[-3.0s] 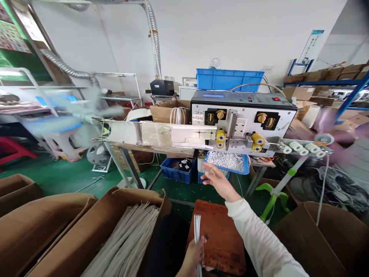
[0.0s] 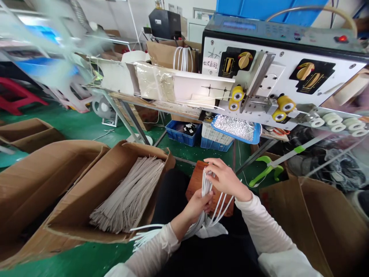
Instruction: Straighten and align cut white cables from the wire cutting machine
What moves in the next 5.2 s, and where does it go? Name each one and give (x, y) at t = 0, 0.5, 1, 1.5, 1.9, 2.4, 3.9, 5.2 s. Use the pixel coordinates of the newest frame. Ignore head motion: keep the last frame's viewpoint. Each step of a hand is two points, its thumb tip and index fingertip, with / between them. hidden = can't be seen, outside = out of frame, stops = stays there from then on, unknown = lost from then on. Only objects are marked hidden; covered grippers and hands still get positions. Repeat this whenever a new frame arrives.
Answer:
bundle of white cables: (205, 202) (207, 202) (185, 191) (181, 184) (181, 182) (180, 182) (180, 188) (194, 197)
small batch of cut white cables: hidden hidden hidden (194, 107) (194, 107) (194, 107) (193, 107) (203, 188)
left hand: (214, 191)/(214, 194) (214, 192)/(214, 197) (190, 178)/(190, 181) (185, 177)/(187, 180) (185, 178)/(187, 181) (185, 178)/(187, 181) (185, 179)/(188, 182) (201, 179)/(207, 185)
right hand: (209, 175)/(205, 175) (215, 166)/(213, 166) (230, 173)/(231, 170) (231, 174)/(231, 170) (243, 179)/(242, 182) (242, 180)/(240, 182) (213, 107)/(213, 108) (200, 166)/(197, 171)

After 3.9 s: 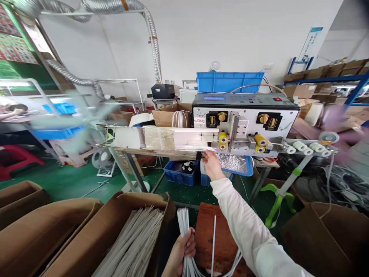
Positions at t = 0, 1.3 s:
bundle of white cables: (186, 242) (203, 251)
small batch of cut white cables: (190, 149) (211, 238)
left hand: (191, 229)/(194, 232) (208, 224)/(215, 230)
right hand: (206, 149)/(207, 150) (204, 208)/(202, 214)

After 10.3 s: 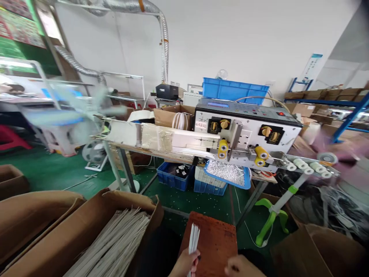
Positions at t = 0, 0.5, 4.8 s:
bundle of white cables: (193, 249) (191, 259) (192, 257)

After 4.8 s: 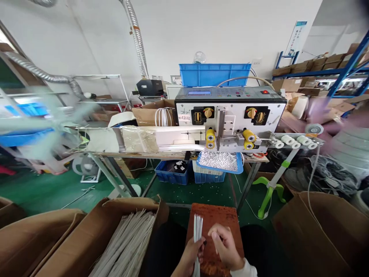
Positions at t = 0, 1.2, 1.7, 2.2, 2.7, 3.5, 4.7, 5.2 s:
bundle of white cables: (197, 245) (172, 254) (163, 256) (192, 257) (197, 254) (186, 240) (164, 258) (166, 255)
small batch of cut white cables: (180, 148) (181, 147) (173, 199) (204, 250) hidden hidden hidden hidden
left hand: (206, 234)/(203, 242) (180, 242)/(184, 240) (174, 234)/(178, 236) (200, 229)/(204, 229) (199, 232)/(205, 241) (194, 217)/(197, 212) (158, 233)/(156, 231) (159, 232)/(158, 228)
right hand: (212, 233)/(210, 244) (195, 143)/(194, 141) (191, 257)/(185, 270) (195, 217)/(191, 220) (194, 216)/(189, 198) outside/(182, 267) unknown

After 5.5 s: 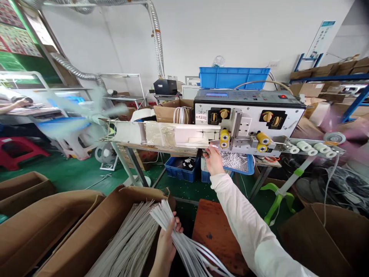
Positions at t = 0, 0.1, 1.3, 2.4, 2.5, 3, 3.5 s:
bundle of white cables: (180, 242) (185, 243) (211, 245) (237, 150) (236, 149) (231, 149) (188, 178)
left hand: (176, 218)/(175, 213) (179, 217)/(180, 210) (210, 215)/(212, 209) (249, 126)/(251, 127) (249, 125)/(250, 126) (238, 134)/(240, 134) (204, 169)/(198, 169)
right hand: (210, 144)/(210, 145) (211, 142)/(209, 142) (201, 196)/(196, 181) (211, 199)/(214, 194) (210, 202)/(213, 197) (223, 208)/(222, 207) (227, 212)/(226, 207)

